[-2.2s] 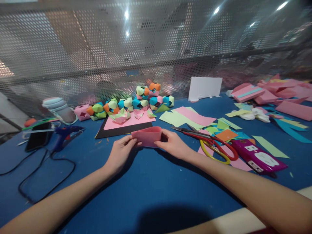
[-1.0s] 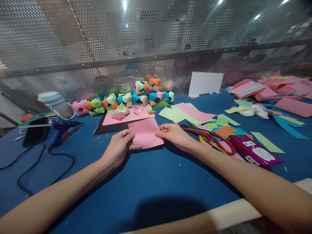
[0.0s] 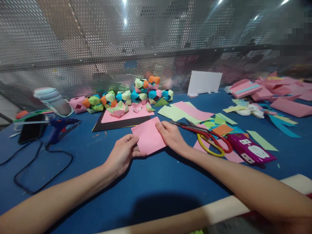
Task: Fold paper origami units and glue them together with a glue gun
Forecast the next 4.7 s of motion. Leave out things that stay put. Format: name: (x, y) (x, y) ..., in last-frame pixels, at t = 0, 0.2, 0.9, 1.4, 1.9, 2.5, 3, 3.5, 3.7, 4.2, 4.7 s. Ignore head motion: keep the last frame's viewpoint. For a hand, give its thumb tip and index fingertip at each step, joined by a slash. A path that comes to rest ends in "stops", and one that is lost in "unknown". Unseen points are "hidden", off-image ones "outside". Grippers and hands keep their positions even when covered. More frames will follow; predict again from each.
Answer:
pink paper sheet: (149, 136) (149, 137) (142, 143) (143, 143) (146, 145) (146, 143) (148, 144) (151, 142) stops
left hand: (141, 138)/(138, 141) (142, 137)/(139, 140) (142, 140)/(138, 141) (143, 141)/(137, 137) (143, 145)/(149, 138) (142, 143)/(144, 144) (144, 144)/(146, 142) (150, 151)/(148, 139) stops
right hand: (156, 123)/(164, 132) (156, 124)/(163, 133) (140, 151)/(139, 134) (138, 153)/(139, 136) (137, 154)/(140, 136) (142, 147)/(148, 131) (150, 142)/(150, 132) (154, 149)/(151, 132) (156, 152)/(155, 132) (156, 174)/(152, 143) (157, 185)/(160, 155)

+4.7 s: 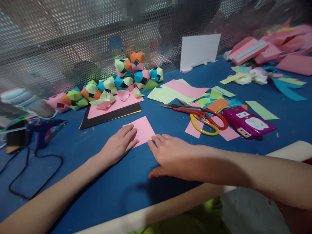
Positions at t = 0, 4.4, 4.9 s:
red and black utility knife: (182, 109) hidden (174, 131)
left hand: (138, 142)/(137, 131) (135, 140)/(129, 118) (141, 151)/(148, 137)

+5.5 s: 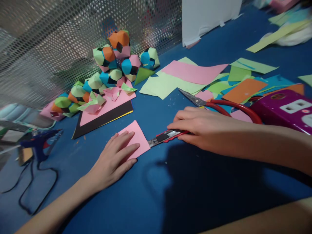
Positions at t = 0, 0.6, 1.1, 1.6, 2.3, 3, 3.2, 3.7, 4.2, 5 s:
pink paper sheet: (135, 140) (133, 144) (133, 143) stops
red and black utility knife: (167, 136) (170, 139) (169, 140) (170, 145) (171, 149) (168, 152) (168, 154) (168, 159) (167, 162) (162, 163)
left hand: (131, 158)/(140, 145) (127, 153)/(140, 145) stops
right hand: (178, 135)/(171, 136) (180, 138)/(176, 142) (180, 140)/(173, 142) (181, 147)/(174, 147) (182, 150)/(173, 149) (178, 156)/(171, 154) (182, 159)/(173, 158) (185, 167)/(173, 162) (183, 171)/(177, 170) (178, 173)/(173, 172)

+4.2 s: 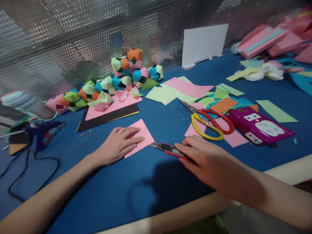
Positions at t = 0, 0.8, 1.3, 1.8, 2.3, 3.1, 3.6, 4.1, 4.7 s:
red and black utility knife: (170, 150) (164, 151) (160, 154) (154, 158) (146, 160) (136, 169) (158, 130) (161, 113) (166, 117)
right hand: (183, 156)/(177, 156) (179, 156)/(174, 157) (174, 159)/(170, 160) (169, 162)/(167, 164) (163, 164)/(162, 165) (156, 168)/(154, 170) (174, 132)/(169, 127) (174, 116)/(174, 114) (179, 118)/(181, 118)

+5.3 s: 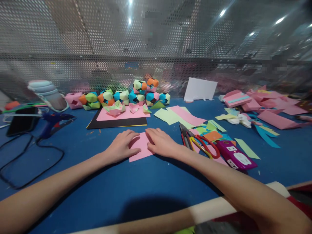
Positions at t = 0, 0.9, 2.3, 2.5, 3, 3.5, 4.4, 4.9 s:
pink paper sheet: (141, 146) (143, 153) (150, 158) (147, 153) (146, 157) (144, 160) (148, 185) (146, 160)
pink paper square: hidden (143, 145) (137, 145) (130, 130) (128, 126) (129, 129) (174, 113) (170, 115)
left hand: (140, 150)/(140, 136) (134, 146)/(136, 146) (133, 140)/(131, 135) (126, 127)/(125, 116) (125, 123)/(123, 118) (128, 125)/(124, 116) (171, 109)/(173, 104) (157, 117)/(150, 125)
right hand: (149, 143)/(145, 134) (153, 137)/(149, 135) (153, 133)/(148, 129) (152, 141)/(146, 133) (146, 148)/(145, 144) (136, 189)/(135, 155) (141, 211)/(131, 205) (151, 158)/(147, 165)

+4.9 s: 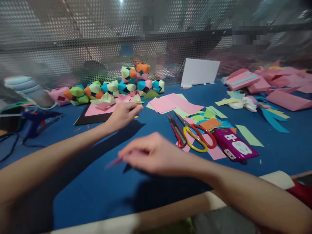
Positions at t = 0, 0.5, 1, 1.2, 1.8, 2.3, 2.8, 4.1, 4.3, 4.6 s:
pink paper sheet: (119, 160) (142, 129) (135, 133) (136, 138) (133, 149) stops
left hand: (142, 108)/(136, 118) (130, 131)/(129, 134) (124, 130)/(122, 134) (124, 136)/(126, 140) (122, 137)/(122, 139) (121, 137)/(123, 140) (124, 138)/(124, 141) stops
right hand: (125, 157)/(121, 164) (146, 116)/(147, 118) (139, 129)/(142, 132) (144, 135)/(146, 136) (138, 146)/(135, 150) (138, 148)/(132, 151) (138, 149)/(132, 151) (140, 152)/(134, 154) (139, 152)/(134, 154) (143, 152)/(133, 155)

